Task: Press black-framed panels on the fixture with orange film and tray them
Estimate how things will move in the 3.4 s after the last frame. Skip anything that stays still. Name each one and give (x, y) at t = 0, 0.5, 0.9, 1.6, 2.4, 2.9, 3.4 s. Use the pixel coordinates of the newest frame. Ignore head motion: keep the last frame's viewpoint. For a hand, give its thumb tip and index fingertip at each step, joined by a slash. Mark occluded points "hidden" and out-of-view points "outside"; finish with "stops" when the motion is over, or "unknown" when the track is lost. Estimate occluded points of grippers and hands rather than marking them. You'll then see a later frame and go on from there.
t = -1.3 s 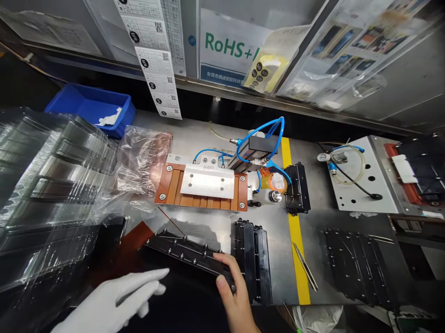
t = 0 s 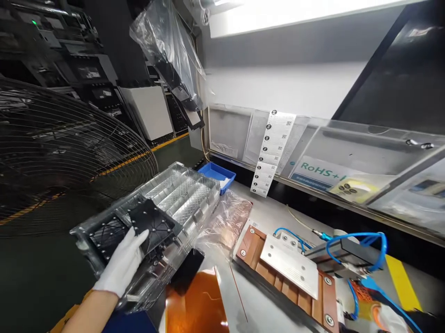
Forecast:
stack of orange film sheets: (197, 305) (197, 305) (207, 311) (240, 331) outside outside (218, 317)

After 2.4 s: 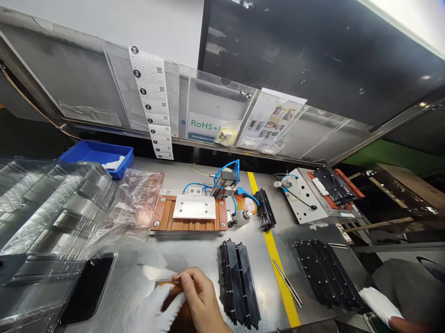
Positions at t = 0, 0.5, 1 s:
stack of orange film sheets: (179, 310) (157, 306) (139, 304)
orange film sheet: hidden (206, 264) (228, 233)
right hand: (185, 273)/(173, 282) (219, 245)/(211, 248) (236, 225)/(230, 231)

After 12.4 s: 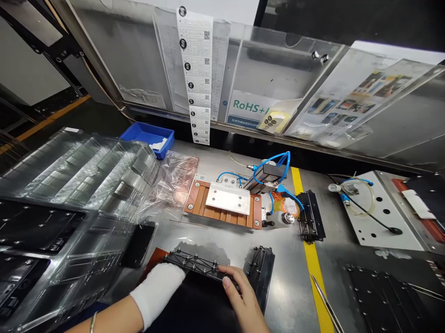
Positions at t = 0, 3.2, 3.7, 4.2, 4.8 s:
black-framed panel: (198, 282) (112, 173) stops
stack of orange film sheets: (156, 259) hidden hidden (158, 285) hidden
orange film sheet: hidden hidden hidden (236, 259) (212, 259)

